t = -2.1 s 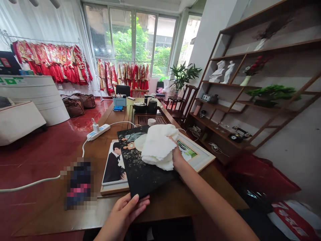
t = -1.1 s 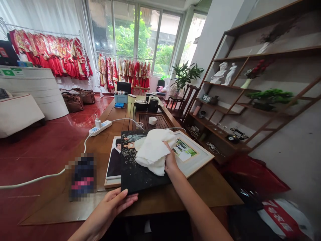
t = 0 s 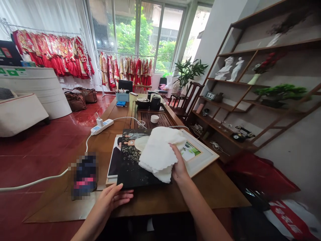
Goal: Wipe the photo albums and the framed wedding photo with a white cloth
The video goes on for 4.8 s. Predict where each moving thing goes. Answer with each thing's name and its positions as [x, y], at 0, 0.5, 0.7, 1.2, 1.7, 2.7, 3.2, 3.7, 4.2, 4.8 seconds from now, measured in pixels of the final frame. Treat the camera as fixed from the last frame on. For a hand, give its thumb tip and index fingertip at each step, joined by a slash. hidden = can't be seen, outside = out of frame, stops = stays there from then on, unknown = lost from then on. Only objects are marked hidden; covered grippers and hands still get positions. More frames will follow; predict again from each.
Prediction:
white cloth: [160, 153] [176, 136] [166, 124] [147, 134] [155, 165] [149, 152] [153, 144] [152, 164] [146, 140] [144, 151]
black photo album with bride cover: [143, 160] [142, 156] [140, 152] stops
left hand: [126, 183]/[127, 188] [126, 154]/[126, 156] [138, 145]/[138, 140] [139, 148]/[139, 140] [134, 146]/[138, 139] [134, 146]/[138, 140] [134, 145]/[138, 140] [134, 145]/[138, 139] [134, 146]/[139, 139] [130, 143]/[133, 138]
right hand: [170, 145]/[165, 143] [178, 134]/[178, 130] [163, 133]/[165, 127] [153, 140]/[147, 131] [163, 176]/[153, 163] [156, 160]/[149, 153] [159, 151]/[155, 145] [157, 169]/[150, 163] [148, 151]/[145, 131] [144, 169]/[133, 150]

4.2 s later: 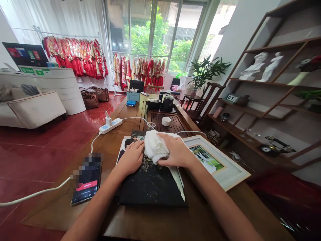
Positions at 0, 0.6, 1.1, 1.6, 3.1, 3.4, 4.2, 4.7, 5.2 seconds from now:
white cloth: [157, 146] [154, 161] [157, 154] [154, 173] [162, 151] [155, 176] [157, 157] [154, 185] [160, 148]
left hand: [143, 152]/[149, 144] [138, 148]/[142, 142] [136, 144]/[139, 139] [135, 146]/[140, 140] [139, 147]/[145, 145] stops
right hand: [159, 161]/[156, 136] [154, 184]/[141, 157] [153, 172]/[145, 151] [147, 206]/[135, 174] [160, 163]/[153, 149] [159, 205]/[142, 185] [154, 175]/[146, 158] [146, 219]/[136, 188] [154, 160]/[149, 145]

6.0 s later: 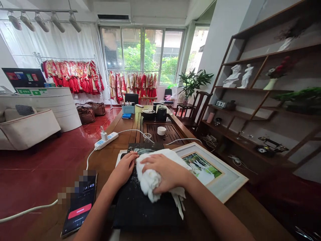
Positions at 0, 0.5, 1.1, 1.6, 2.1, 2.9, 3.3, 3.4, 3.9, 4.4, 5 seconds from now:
white cloth: [156, 173] [151, 193] [161, 161] [151, 194] [159, 164] [160, 161] [153, 195] [156, 180] [156, 187] [157, 164] [155, 182]
right hand: [154, 195]/[144, 176] [155, 222]/[139, 199] [156, 172]/[150, 159] [157, 230]/[137, 208] [155, 180]/[148, 165] [155, 176]/[149, 162] [159, 229]/[139, 206] [156, 205]/[142, 185] [157, 220]/[140, 196] [151, 177]/[145, 161] [158, 217]/[139, 191]

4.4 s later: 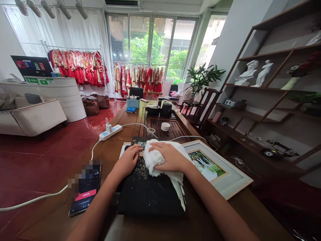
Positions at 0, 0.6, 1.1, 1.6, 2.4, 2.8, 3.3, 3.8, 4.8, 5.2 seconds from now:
white cloth: [161, 158] [159, 175] [161, 172] [164, 154] [165, 155] [165, 153] [167, 185] [163, 148] [163, 158] [162, 176]
right hand: [155, 170]/[150, 154] [161, 207]/[143, 182] [164, 198]/[147, 177] [161, 170]/[153, 156] [163, 167]/[156, 154] [162, 163]/[156, 151] [174, 220]/[155, 190] [159, 157]/[155, 146] [157, 174]/[151, 157] [159, 209]/[144, 182]

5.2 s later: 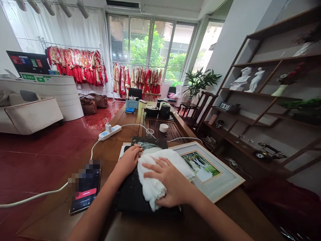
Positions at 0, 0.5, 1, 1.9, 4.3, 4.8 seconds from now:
white cloth: [161, 175] [161, 176] [163, 155] [163, 158] [162, 183] [161, 183]
right hand: [158, 206]/[145, 180] [160, 204]/[146, 181] [155, 166]/[151, 153] [158, 171]/[152, 157] [163, 217]/[147, 192] [162, 220]/[147, 192]

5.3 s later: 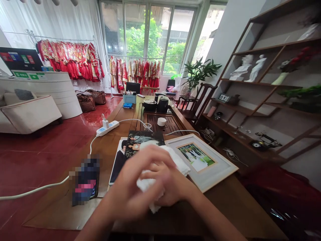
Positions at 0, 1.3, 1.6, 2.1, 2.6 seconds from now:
white cloth: hidden [152, 145] [154, 178] [142, 174] [143, 142]

